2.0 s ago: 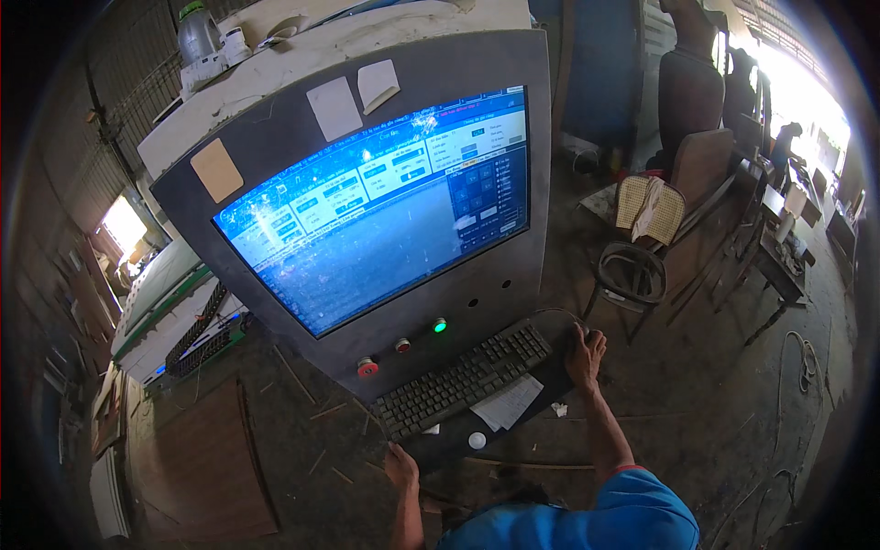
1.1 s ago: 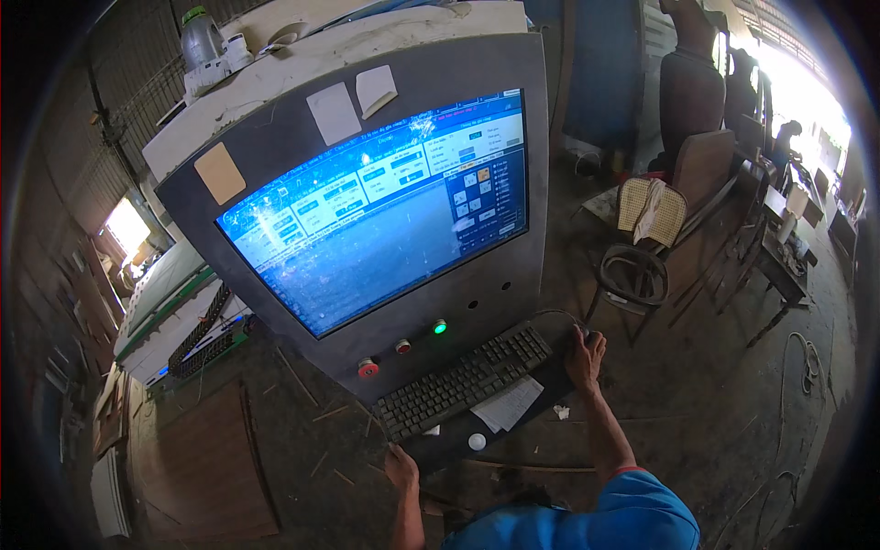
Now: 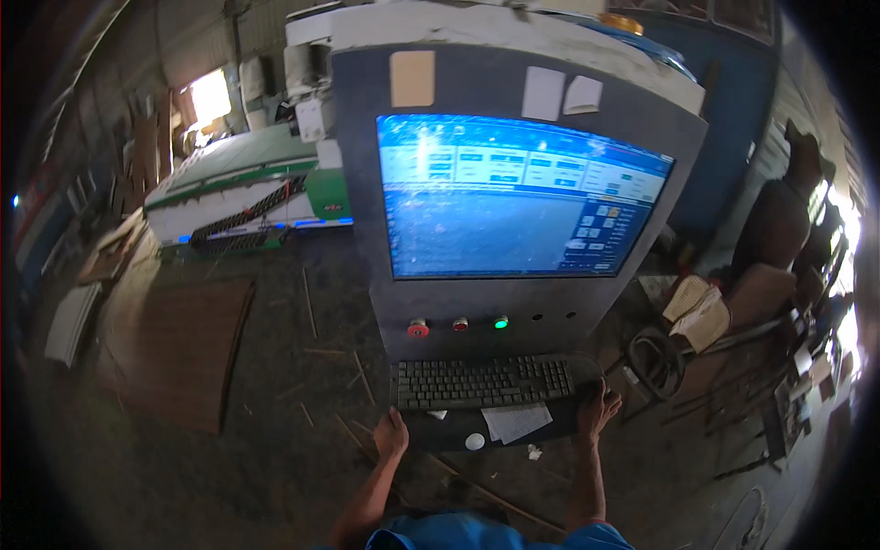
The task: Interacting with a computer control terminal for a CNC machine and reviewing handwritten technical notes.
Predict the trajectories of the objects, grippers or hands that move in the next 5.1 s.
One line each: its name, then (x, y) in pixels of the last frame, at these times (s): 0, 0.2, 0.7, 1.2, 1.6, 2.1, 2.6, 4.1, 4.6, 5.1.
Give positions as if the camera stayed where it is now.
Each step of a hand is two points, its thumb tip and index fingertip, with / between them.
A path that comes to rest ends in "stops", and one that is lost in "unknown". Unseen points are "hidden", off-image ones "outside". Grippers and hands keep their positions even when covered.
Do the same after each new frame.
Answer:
left hand: (394, 408)/(394, 419) (395, 408)/(395, 418) (397, 408)/(400, 421) (395, 408)/(400, 422) (393, 408)/(397, 422) (394, 408)/(395, 419) (393, 409)/(393, 420) (377, 441)/(400, 454) (445, 481)/(445, 488) (468, 472)/(470, 481)
right hand: (592, 395)/(603, 379) (593, 390)/(601, 376) (598, 388)/(608, 374) (594, 393)/(605, 377) (591, 393)/(602, 378) (591, 394)/(602, 378) (591, 393)/(600, 380) (519, 447)/(526, 420) (505, 464)/(508, 443) (520, 445)/(524, 448)

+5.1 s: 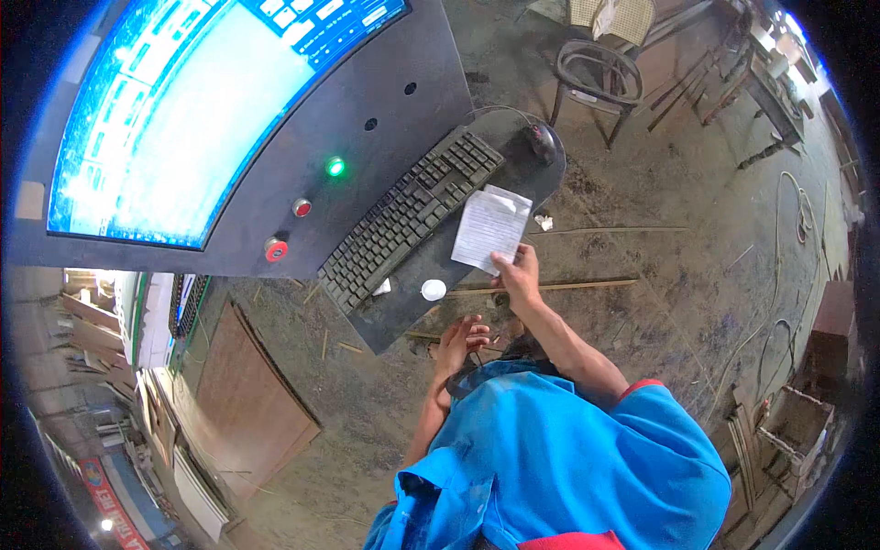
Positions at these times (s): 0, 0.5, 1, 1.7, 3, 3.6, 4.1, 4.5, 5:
stack of handwritten paper notes: (491, 230) (503, 302) (477, 327) (430, 345) (451, 351) (468, 335) (472, 334) (472, 337) (430, 372)
left hand: (464, 317)/(477, 319) (457, 324)/(487, 318) (446, 345)/(452, 329) (395, 347)/(410, 333) (415, 356)/(425, 345) (372, 353)/(398, 348) (364, 355)/(389, 351) (388, 354)/(415, 347) (349, 374)/(395, 343)
right hand: (492, 253)/(503, 250) (531, 302)/(529, 317) (494, 312)/(488, 315) (516, 255)/(513, 266) (466, 328)/(465, 327) (483, 314)/(467, 321) (487, 312)/(470, 318) (500, 304)/(488, 301) (546, 266)/(529, 259)

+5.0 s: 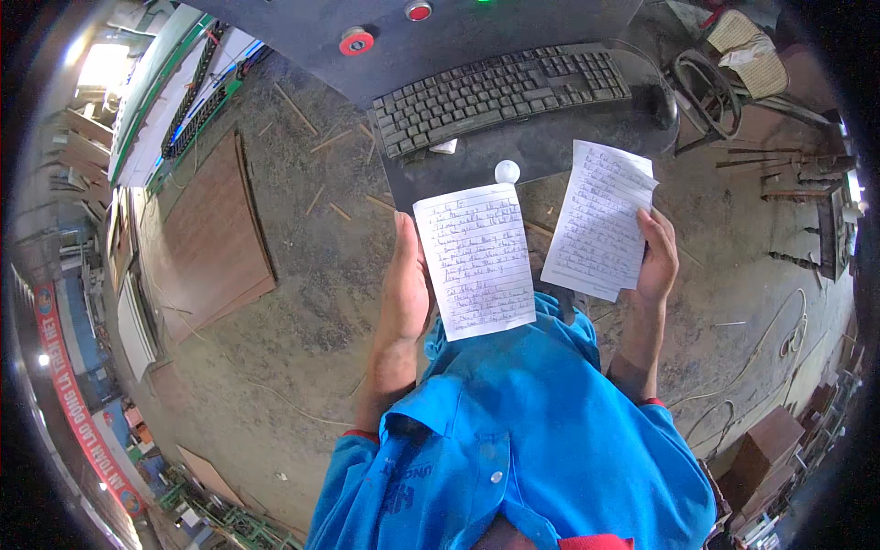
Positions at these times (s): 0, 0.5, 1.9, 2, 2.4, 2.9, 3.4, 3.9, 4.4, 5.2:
stack of handwritten paper notes: (476, 261) (471, 272) (486, 288) (484, 288) (490, 284) (497, 281) (498, 277) (492, 277) (491, 274) (490, 284)
left hand: (393, 219)/(465, 207) (379, 238)/(451, 218) (399, 262)/(428, 304) (399, 262)/(429, 303) (405, 258)/(443, 288) (406, 232)/(439, 239) (454, 257)/(468, 284) (449, 256)/(467, 278) (449, 252)/(479, 261) (373, 230)/(500, 181)
right hand: (646, 216)/(626, 199) (580, 222)/(562, 214) (538, 263)/(514, 270) (536, 266)/(514, 271) (533, 268)/(511, 271) (541, 266)/(512, 262) (541, 264)/(515, 258) (532, 273)/(509, 260) (522, 283)/(505, 241) (520, 285)/(496, 271)

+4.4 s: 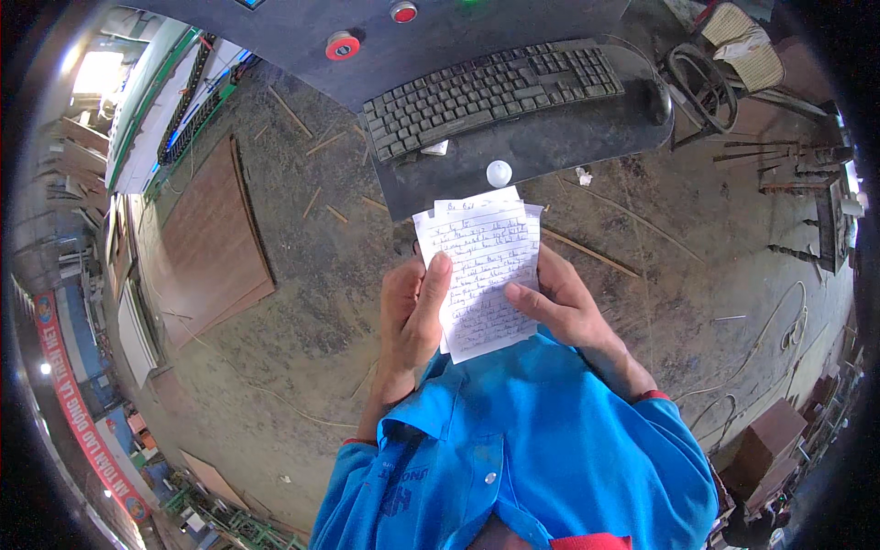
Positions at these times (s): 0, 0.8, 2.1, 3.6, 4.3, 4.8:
stack of handwritten paper notes: (480, 278) (478, 288) (458, 291) (447, 285) stops
left hand: (436, 257)/(468, 264) (359, 239)/(486, 184) (347, 236)/(458, 178) (335, 229)/(446, 191) (356, 237)/(455, 197) (366, 235)/(455, 193)
right hand: (510, 286)/(494, 244) (510, 288)/(486, 273) (498, 294)/(477, 283) (491, 359)/(476, 322) (485, 359)/(481, 337) (487, 315)/(493, 341)

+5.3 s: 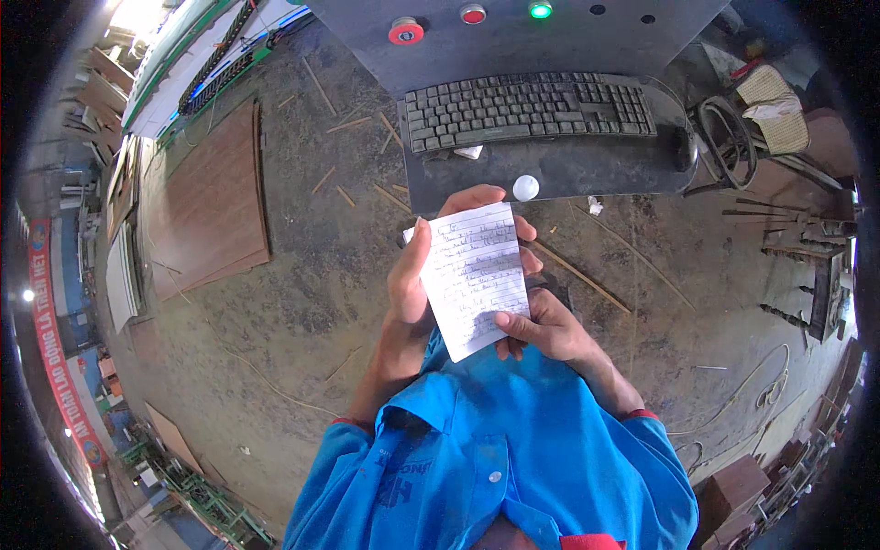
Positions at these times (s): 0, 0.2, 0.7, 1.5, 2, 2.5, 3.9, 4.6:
stack of handwritten paper notes: (473, 280) (474, 278) (471, 277) (479, 259) (485, 252) (483, 252) (506, 247) (492, 250)
left hand: (408, 214)/(496, 188) (414, 212)/(501, 184) (412, 211)/(503, 183) (385, 224)/(476, 207) (445, 253)/(467, 254) (443, 253)/(464, 256) (464, 246)/(478, 259) (448, 253)/(465, 258)
right hand: (498, 313)/(491, 336) (498, 312)/(494, 339) (497, 308)/(496, 338) (507, 291)/(493, 318) (510, 284)/(494, 307) (533, 277)/(507, 298) (603, 178)/(589, 206) (605, 177)/(589, 206)

